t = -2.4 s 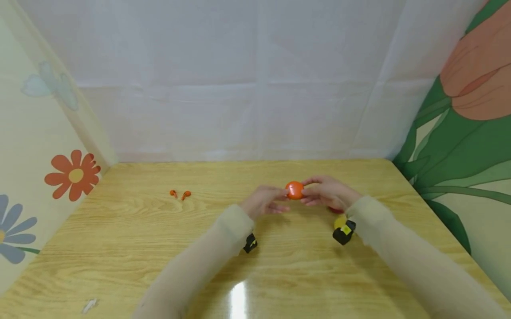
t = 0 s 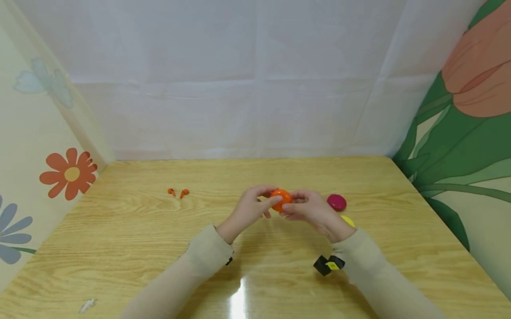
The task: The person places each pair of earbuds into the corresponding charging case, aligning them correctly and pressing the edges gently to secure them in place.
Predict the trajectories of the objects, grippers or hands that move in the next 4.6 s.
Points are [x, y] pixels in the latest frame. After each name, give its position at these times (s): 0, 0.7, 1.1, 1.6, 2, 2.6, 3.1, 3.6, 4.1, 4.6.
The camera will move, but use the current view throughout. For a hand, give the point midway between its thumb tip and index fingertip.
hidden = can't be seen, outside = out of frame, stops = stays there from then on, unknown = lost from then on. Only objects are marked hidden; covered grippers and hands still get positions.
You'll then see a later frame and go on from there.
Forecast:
round orange charging case: [280, 199] [277, 205] stops
left hand: [286, 195] [284, 202] [281, 202] [281, 202] [278, 200] [257, 199] [238, 201] [222, 198] [210, 203] [202, 205]
right hand: [287, 204] [279, 211] stops

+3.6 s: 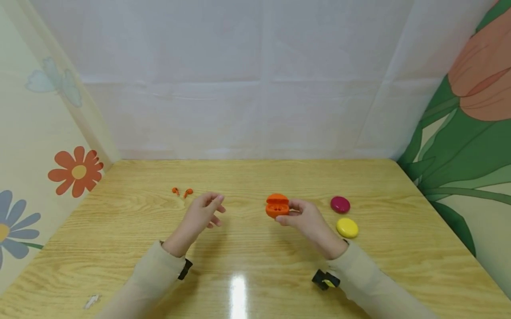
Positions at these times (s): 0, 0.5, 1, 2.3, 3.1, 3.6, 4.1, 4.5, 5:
left hand: [225, 198] [214, 202] [205, 205] [188, 200] [187, 198] [190, 196] [192, 196] stops

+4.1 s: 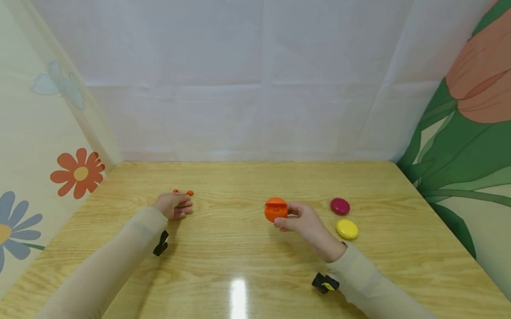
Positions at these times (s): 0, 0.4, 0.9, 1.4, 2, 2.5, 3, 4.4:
small orange earbud: [190, 193] [190, 192] [189, 192] [194, 193] [203, 196] [208, 197] [215, 199] [240, 201]
left hand: [193, 198] [194, 198] [195, 197] [199, 198] [206, 202] [212, 203] [219, 205] [245, 210]

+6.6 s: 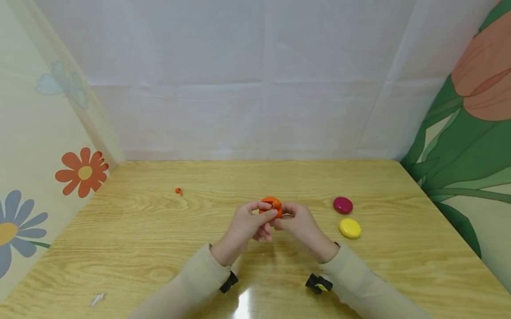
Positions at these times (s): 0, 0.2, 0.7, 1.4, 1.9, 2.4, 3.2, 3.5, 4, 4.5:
left hand: [280, 212] [281, 211] [280, 210] [278, 210] [260, 209] [235, 206] [215, 205] [208, 204] [198, 203] [192, 202]

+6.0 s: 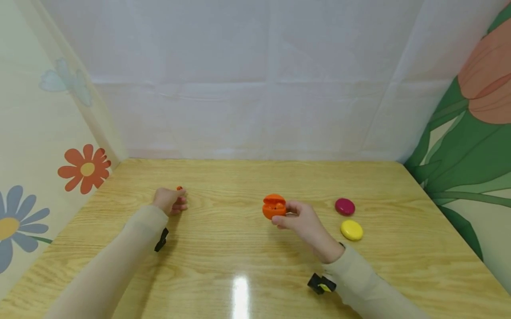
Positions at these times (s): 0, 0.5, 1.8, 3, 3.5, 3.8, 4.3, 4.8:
small orange earbud: [180, 188] [179, 187] [185, 188] [201, 195] [211, 202] [217, 204] [227, 206] [236, 205]
left hand: [187, 194] [188, 192] [193, 194] [209, 202] [218, 209] [225, 212] [236, 214] [245, 215]

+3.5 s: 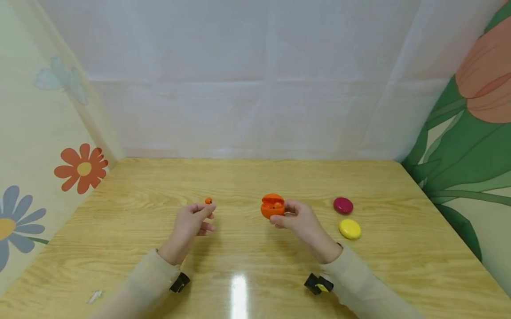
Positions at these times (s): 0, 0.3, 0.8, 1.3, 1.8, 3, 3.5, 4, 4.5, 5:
small orange earbud: [208, 201] [214, 204] [225, 205] [233, 204] [242, 204] [257, 200] [262, 203] [264, 204] [266, 207] hidden
left hand: [216, 208] [223, 211] [234, 214] [243, 214] [252, 213] [269, 209] [272, 211] [266, 208] [264, 201] [267, 204]

